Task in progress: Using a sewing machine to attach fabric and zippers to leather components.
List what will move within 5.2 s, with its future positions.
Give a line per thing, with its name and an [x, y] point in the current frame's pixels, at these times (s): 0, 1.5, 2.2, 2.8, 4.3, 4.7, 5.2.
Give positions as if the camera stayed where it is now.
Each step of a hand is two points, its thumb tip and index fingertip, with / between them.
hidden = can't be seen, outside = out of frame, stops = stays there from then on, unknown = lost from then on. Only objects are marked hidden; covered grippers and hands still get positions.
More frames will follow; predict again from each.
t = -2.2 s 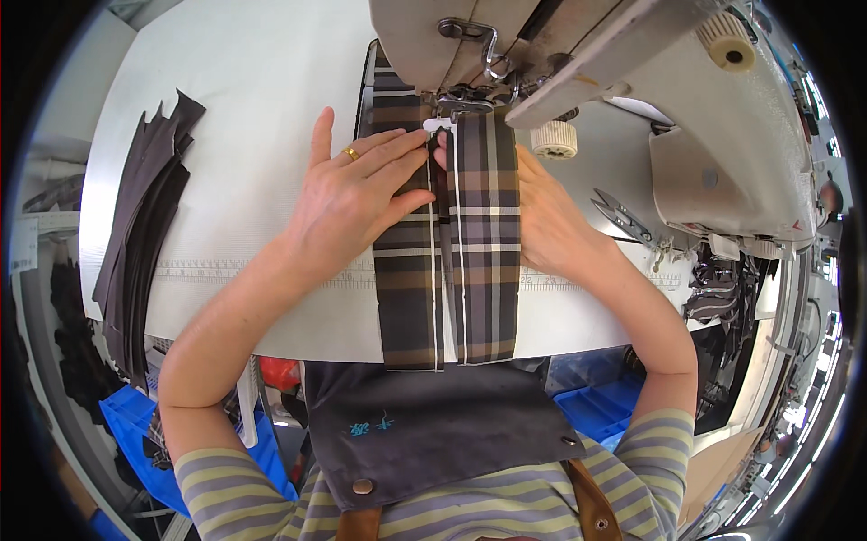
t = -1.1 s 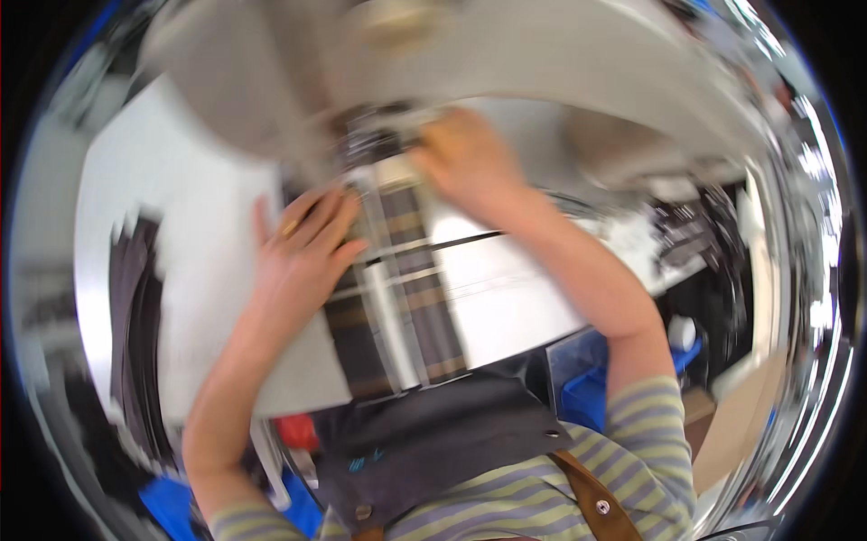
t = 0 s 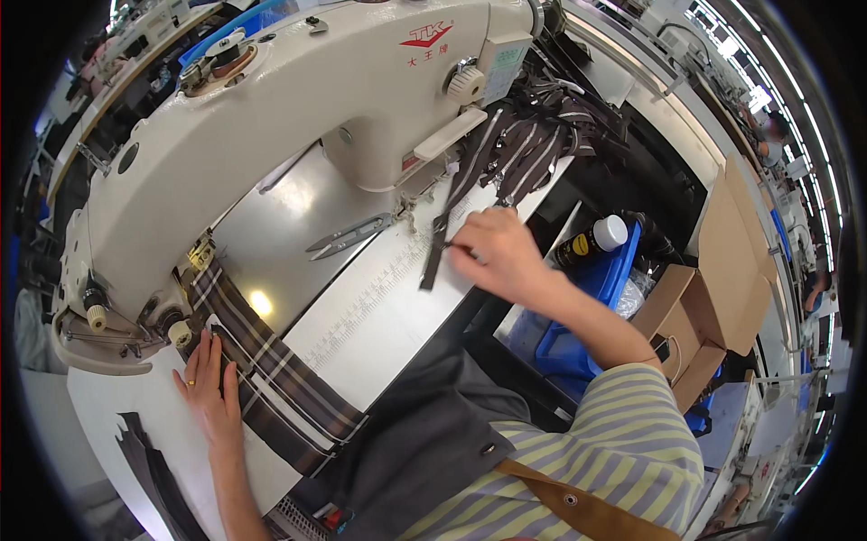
plaid fabric panel with slot: [264, 379] [261, 392] [261, 392] [273, 388] [272, 386] [286, 373] [288, 370]
dark zipper with metal teeth: [435, 252] [343, 453] [271, 411] [276, 367] [281, 370] [292, 359] [291, 360]
left hand: [227, 366]/[214, 340] [352, 479]/[352, 447] [289, 447]/[310, 416] [228, 356]/[221, 345] [229, 357]/[223, 339] [223, 432]/[210, 416] [148, 452]/[144, 453]
right hand: [457, 252]/[463, 250] [326, 428]/[344, 401] [254, 351]/[223, 364] [249, 324]/[229, 334] [257, 328]/[235, 332] [258, 313]/[234, 324] [253, 316]/[233, 325]

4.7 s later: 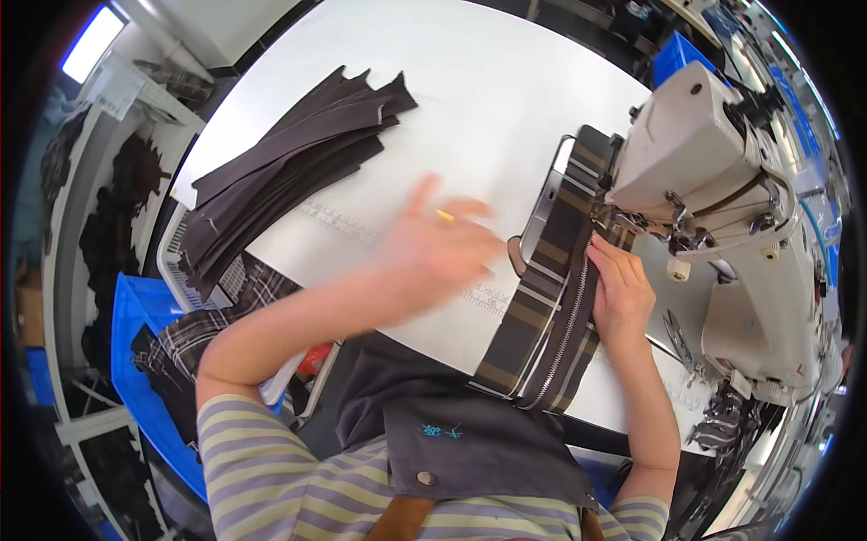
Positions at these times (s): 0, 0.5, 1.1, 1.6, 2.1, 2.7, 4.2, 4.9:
plaid fabric panel with slot: [542, 304] [544, 305] [533, 304] [569, 336] [573, 341] [575, 341] [579, 311] [577, 313]
dark zipper with metal teeth: [573, 318] [569, 316] [562, 313] [560, 314] [560, 309] [560, 306] [556, 306] [552, 304]
dark leather strip: [298, 146] [291, 150] [464, 305] [516, 299] [513, 292] [514, 289] [513, 289] [506, 289]
left hand: [470, 254]/[490, 237] [344, 120]/[335, 112] [428, 270]/[490, 254] [535, 241]/[567, 230] [537, 233]/[574, 226] [540, 234]/[574, 229] [508, 227]/[569, 228] [532, 250]/[575, 227]
right hand: [602, 268]/[593, 248] [598, 263]/[590, 246] [581, 266]/[587, 246] [573, 271]/[584, 251] [569, 273]/[584, 252] [568, 277]/[582, 257] [623, 315]/[647, 279] [824, 382]/[820, 375]

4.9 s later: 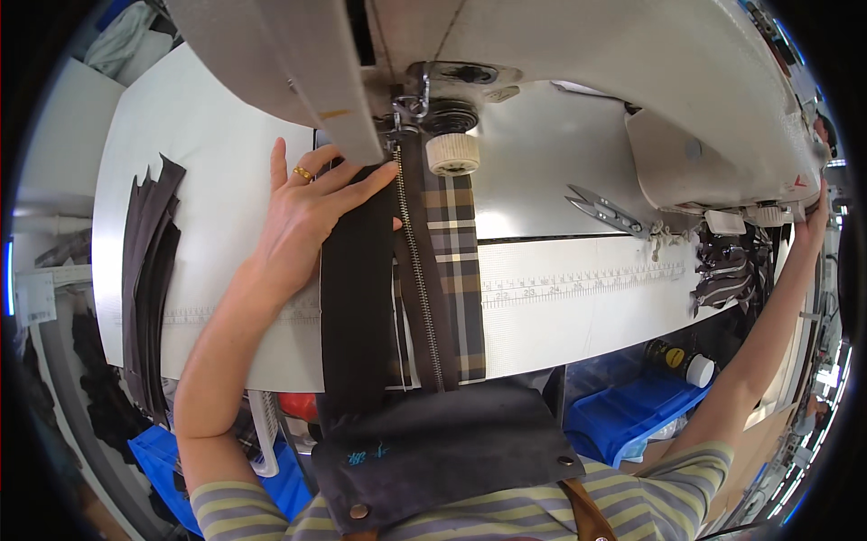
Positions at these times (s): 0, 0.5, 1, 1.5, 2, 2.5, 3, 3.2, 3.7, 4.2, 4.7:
plaid fabric panel with slot: [451, 257] [453, 253] [455, 258] [458, 256] [459, 258] [461, 265] [453, 269] [457, 256] [457, 270] [457, 273] [458, 284]
dark zipper with metal teeth: [415, 264] [415, 259] [425, 263] [426, 262] [427, 263] [425, 263] [425, 270] [430, 274] [434, 286] [435, 288] [424, 298]
dark leather strip: [358, 277] [357, 272] [368, 275] [371, 277] [372, 277] [373, 274] [374, 285] [379, 286] [375, 297] stops
left hand: [364, 219]/[390, 166] [372, 218]/[393, 163] [350, 217]/[400, 168] [380, 222]/[399, 168] [378, 221]/[397, 170] [377, 223]/[397, 175] [360, 261]/[400, 216] [370, 378]/[394, 350] [380, 379]/[389, 351] [381, 384]/[394, 359] [365, 393]/[388, 360]
right hand: [823, 179]/[814, 171] [841, 225]/[836, 204] [446, 169]/[435, 144] [444, 172]/[438, 134] [435, 182]/[440, 140] [445, 196]/[414, 169] [467, 262]/[445, 236] [469, 388]/[441, 372] [440, 387]/[418, 375] [432, 388]/[416, 375] [431, 414]/[426, 414]

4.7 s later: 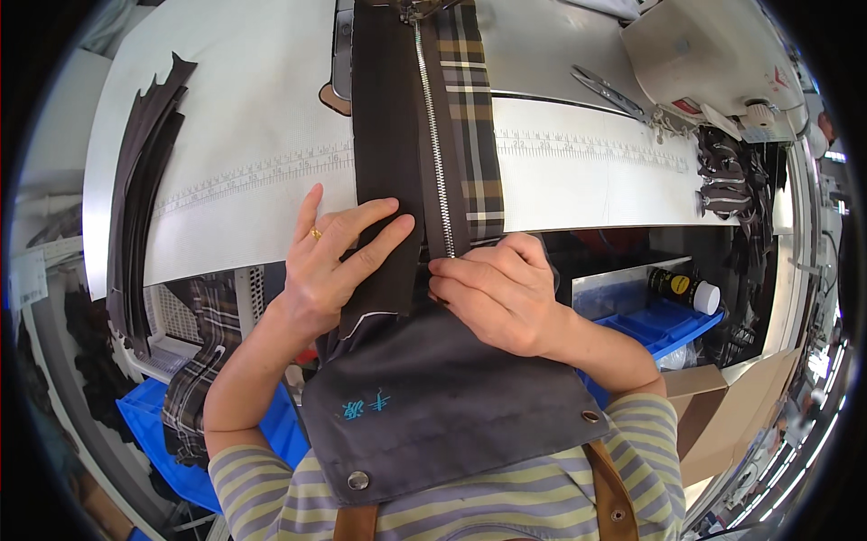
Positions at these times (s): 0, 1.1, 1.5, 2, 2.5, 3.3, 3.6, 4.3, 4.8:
plaid fabric panel with slot: [474, 128] [469, 130] [468, 129] [470, 134] [468, 126] [465, 113] [466, 110] [464, 78] [449, 52]
dark zipper with metal teeth: [438, 151] [426, 143] [425, 142] [426, 149] [427, 141] [428, 135] [428, 134] [424, 87] [419, 48]
dark leather strip: [387, 156] [390, 156] [388, 154] [388, 155] [389, 146] [391, 143] [391, 137] [390, 98] [381, 48]
left hand: [372, 263]/[399, 219] [378, 257]/[406, 223] [393, 260]/[403, 221] [390, 261]/[409, 225] [393, 262]/[407, 224] [393, 103]/[393, 63] [389, 98]/[395, 61] [402, 114]/[408, 50] [400, 99]/[407, 50]
right hand: [446, 289]/[442, 279] [450, 271]/[434, 259] [443, 263]/[420, 248] [443, 278]/[432, 259] [456, 264]/[434, 232] [465, 259]/[430, 232] [456, 259]/[428, 224] [450, 217]/[426, 162] [448, 138]/[421, 96]

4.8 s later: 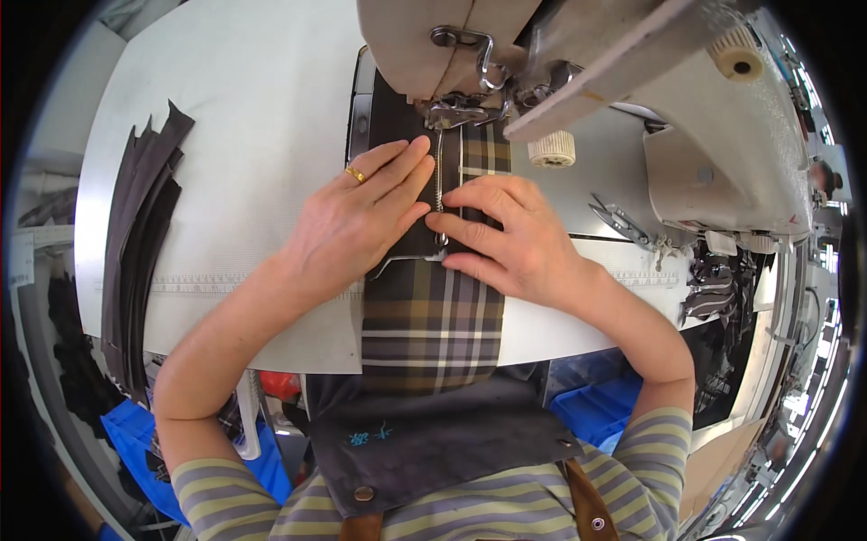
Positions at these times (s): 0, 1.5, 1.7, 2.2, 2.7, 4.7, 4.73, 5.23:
plaid fabric panel with slot: [471, 169] [442, 226] [437, 224] [435, 225] [428, 231] [423, 224] [420, 224] [426, 228]
dark zipper with metal teeth: [440, 156] [449, 140] [444, 138] [446, 135] [427, 139] [443, 133] stops
dark leather strip: [400, 149] [412, 109] [404, 108] [401, 101] [395, 100] [387, 130] [387, 131] [397, 103]
left hand: [414, 213]/[428, 160] [411, 150]/[429, 135] [409, 149]/[427, 134] [411, 154]/[428, 140] [409, 155]/[418, 138] [412, 136]/[415, 131] [411, 138]/[415, 133] [410, 153]/[422, 145]
right hand: [456, 263]/[437, 221] [477, 125]/[476, 143] [469, 126]/[465, 144] [478, 124]/[470, 138] [437, 159]/[444, 149] [387, 282]/[380, 186] [386, 282]/[379, 187] [473, 152]/[448, 128]

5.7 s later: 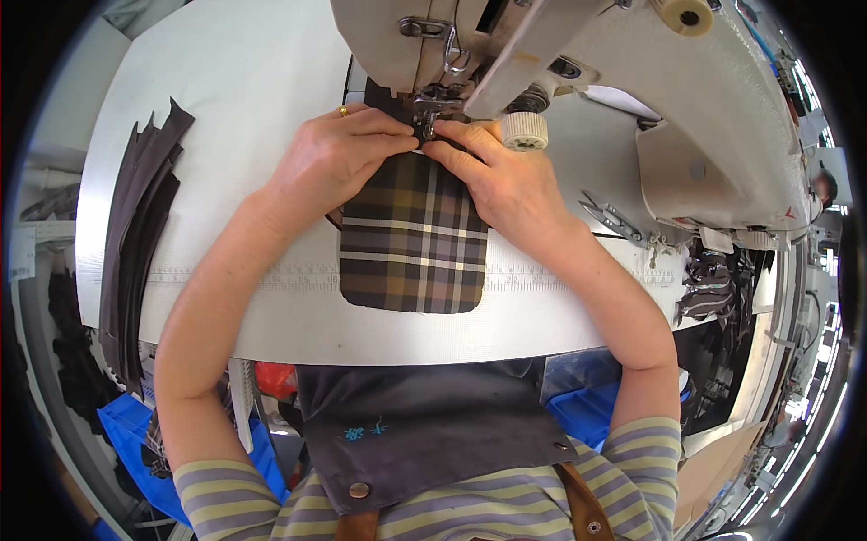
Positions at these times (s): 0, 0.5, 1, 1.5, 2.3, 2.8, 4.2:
plaid fabric panel with slot: [413, 223] [413, 212] [414, 207] [416, 202] [410, 186] [290, 89] [393, 265]
dark zipper with metal teeth: [428, 133] hidden hidden hidden hidden [226, 47] [439, 292]
dark leather strip: [386, 99] [384, 91] [383, 90] [384, 90] [280, 85] [226, 90] [474, 320]
left hand: [386, 152]/[407, 143] [383, 134]/[407, 129] [381, 134]/[406, 126] [380, 135]/[405, 127] [412, 8]/outside [157, 65]/[157, 38] [384, 354]/[395, 312]
right hand: [463, 170]/[433, 146] [467, 157]/[435, 134] [465, 152]/[436, 130] [466, 158]/[437, 134] [482, 168]/[462, 147] [464, 189]/[445, 152] [460, 273]/[452, 257]

